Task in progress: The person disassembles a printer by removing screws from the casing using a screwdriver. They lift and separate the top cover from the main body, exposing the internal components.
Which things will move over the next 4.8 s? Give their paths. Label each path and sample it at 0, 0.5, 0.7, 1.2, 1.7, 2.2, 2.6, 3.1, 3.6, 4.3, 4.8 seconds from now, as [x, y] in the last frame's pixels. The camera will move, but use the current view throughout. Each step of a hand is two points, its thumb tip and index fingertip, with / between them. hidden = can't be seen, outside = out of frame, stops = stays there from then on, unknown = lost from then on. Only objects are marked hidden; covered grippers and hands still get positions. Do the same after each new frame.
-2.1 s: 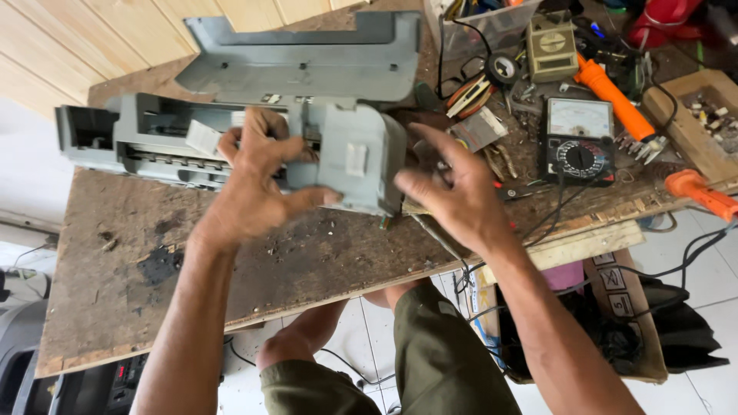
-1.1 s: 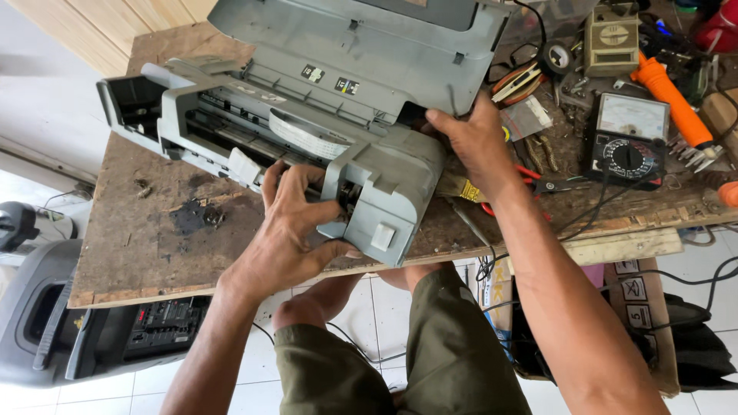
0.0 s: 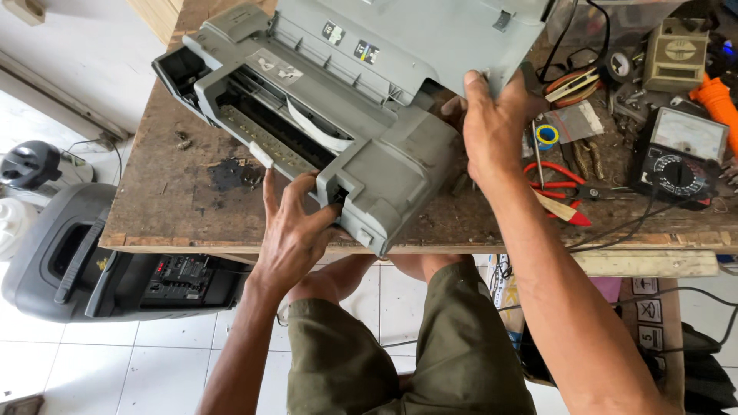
gray inkjet printer: [317, 124] [316, 124] [311, 126] [312, 140] [313, 141] [310, 142] [288, 147] [290, 151] [279, 144] [327, 72] [310, 83]
left hand: [334, 222]/[335, 212] [343, 236]/[338, 216] [346, 243]/[336, 225] [361, 253]/[341, 247] [402, 257]/[337, 235] [401, 256]/[341, 234] [383, 263]/[359, 238] [391, 256]/[354, 241] [387, 253]/[336, 223] [385, 202]/[348, 147] [369, 244]/[283, 148]
right hand: [474, 75]/[482, 59] [467, 81]/[475, 66] [459, 80]/[465, 65] [430, 100]/[434, 112] [455, 154]/[444, 157] [457, 101]/[457, 53] [378, 263]/[343, 257] [378, 265]/[338, 260] [371, 234]/[330, 237] [453, 115]/[465, 72] [482, 117]/[493, 71]

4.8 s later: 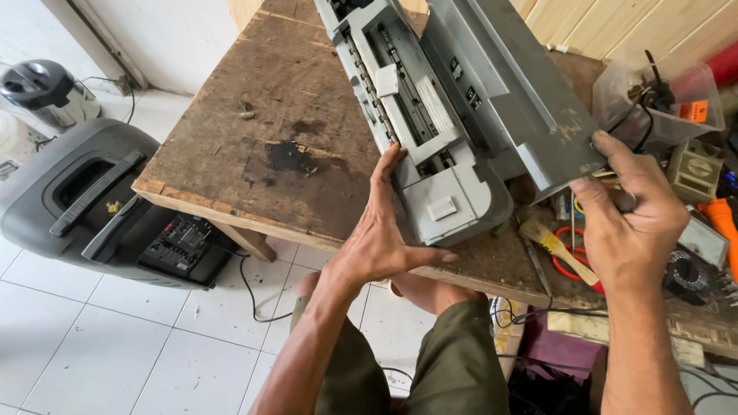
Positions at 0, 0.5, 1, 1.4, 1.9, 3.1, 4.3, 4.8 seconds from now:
gray inkjet printer: [438, 98] [431, 100] [425, 106] [433, 98] [456, 106] [531, 48] [374, 15] [382, 37]
thin metal pry tool with bent end: hidden hidden hidden [513, 275] [528, 271] [731, 58] outside outside
left hand: [452, 257]/[392, 146] [461, 248]/[391, 140] [468, 245]/[419, 146] [481, 231]/[426, 137] [517, 195]/[433, 99] [616, 44]/outside outside outside
right hand: [577, 174]/[601, 139] [552, 182]/[569, 147] [546, 209]/[562, 179] [532, 200]/[500, 216] [561, 190]/[535, 223] outside outside outside

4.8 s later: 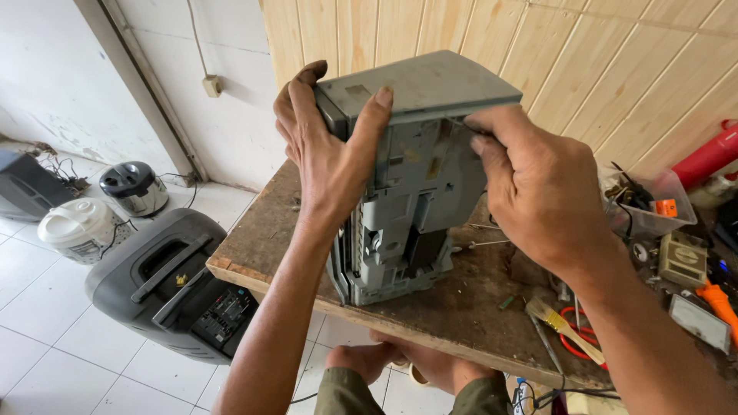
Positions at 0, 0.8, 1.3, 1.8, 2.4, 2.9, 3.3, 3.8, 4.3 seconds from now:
gray inkjet printer: [404, 184] [387, 179] [389, 178] [387, 187] [380, 182] [383, 186] [383, 188] [389, 184] [382, 184]
thin metal pry tool with bent end: [467, 127] [422, 115] [432, 117] [430, 113] [440, 98] [439, 109] stops
left hand: [381, 100]/[328, 72] [384, 115]/[320, 81] [389, 123]/[326, 86] [378, 129]/[321, 84] [346, 141]/[308, 74] [364, 160]/[318, 79] [341, 151]/[297, 68] [288, 95]/[276, 37] [332, 132]/[320, 97]
right hand: [478, 142]/[470, 120] [462, 130]/[435, 110] [458, 131]/[440, 111] [477, 102]/[453, 114] [458, 95]/[437, 89] [459, 106]/[442, 105] [472, 114]/[454, 105] [470, 115]/[459, 105] [474, 100]/[471, 121]

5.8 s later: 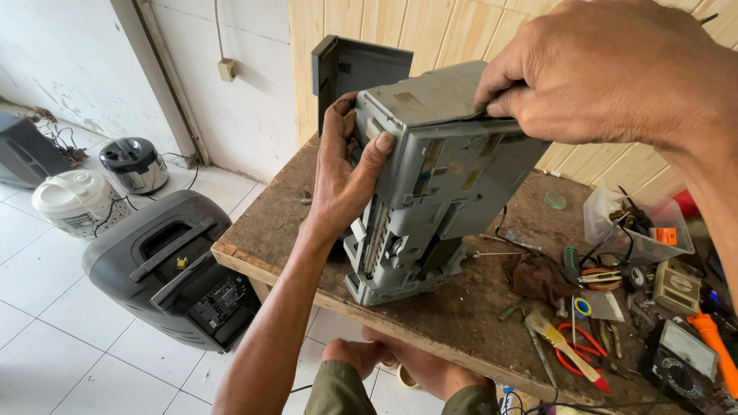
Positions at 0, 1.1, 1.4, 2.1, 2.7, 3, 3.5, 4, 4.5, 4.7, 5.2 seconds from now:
thin metal pry tool with bent end: [487, 112] [482, 110] [481, 109] [454, 132] [438, 120] [444, 113] [435, 157] [427, 195] [430, 195] [421, 194] [383, 188]
left hand: [386, 138]/[367, 97] [413, 141]/[376, 73] [459, 155]/[461, 118] [401, 167]/[350, 91] [397, 166]/[349, 99] [382, 163]/[354, 103] [389, 185]/[355, 113] [404, 194]/[366, 124] [401, 199]/[363, 127] [403, 201]/[363, 128] [385, 195]/[370, 139]
right hand: [507, 99]/[480, 108] [490, 103]/[469, 114] [488, 104]/[477, 113] [493, 130]/[470, 137] [472, 96]/[490, 123] [454, 104]/[460, 130] [459, 172]/[456, 172] [431, 212]/[434, 211] [436, 202]/[436, 204] [424, 211]/[425, 221] [374, 197]/[363, 211]

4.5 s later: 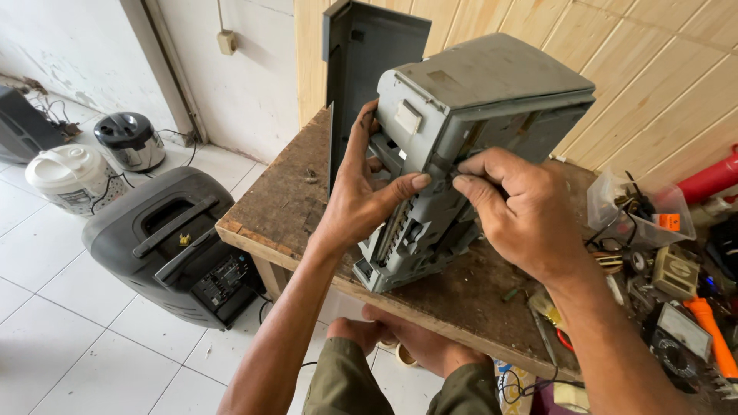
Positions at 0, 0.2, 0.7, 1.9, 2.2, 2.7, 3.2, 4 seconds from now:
gray inkjet printer: [450, 165] [448, 166] [453, 165] [451, 174] [469, 172] [481, 166] [478, 163] [435, 165]
thin metal pry tool with bent end: [452, 174] [442, 173] [408, 165] [510, 218] [518, 212] [529, 202] [536, 190] hidden
left hand: [425, 177]/[383, 102] [426, 179]/[383, 103] [406, 174]/[389, 115] [390, 148]/[398, 85] [410, 165]/[367, 76] [455, 118]/[460, 84] [424, 100]/[432, 70] [395, 294]/[369, 274]
right hand: [459, 182]/[458, 184] [445, 191]/[446, 201] [398, 174]/[387, 188] [470, 168]/[510, 130] [544, 147]/[557, 124] [478, 175]/[528, 108] [471, 175]/[522, 126] [565, 112]/[579, 59]

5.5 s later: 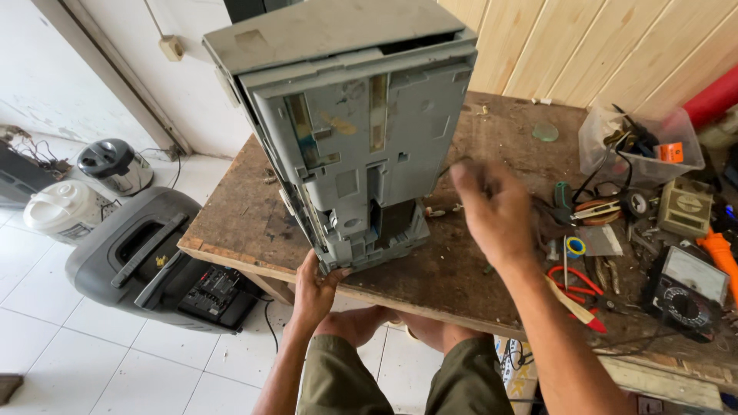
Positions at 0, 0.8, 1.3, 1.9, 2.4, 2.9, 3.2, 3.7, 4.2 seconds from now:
gray inkjet printer: [357, 144] [454, 113] [445, 144] [466, 158] [450, 155] [440, 162] [441, 162] [443, 161] [437, 159]
thin metal pry tool with bent end: hidden hidden [551, 188] [557, 220] [560, 223] [510, 192] stops
flat gray metal blade tool: [524, 305] [524, 305] [524, 305] [524, 305] [524, 305] [507, 277] [495, 258] [474, 224] [403, 191]
left hand: [351, 270]/[335, 254] [378, 261]/[370, 250] [367, 263]/[355, 250] [372, 257]/[325, 205] [376, 221]/[334, 169] [384, 215]/[335, 165] [386, 213]/[334, 156] [383, 196]/[333, 157] [378, 192]/[336, 166]
right hand: [461, 164]/[462, 187] [616, 15]/[570, 47] [574, 97]/[570, 128] [582, 140]/[583, 156] [561, 141]/[564, 160] [478, 233]/[472, 223] [460, 265]/[476, 258] [477, 242]/[470, 219] [419, 194]/[412, 192]

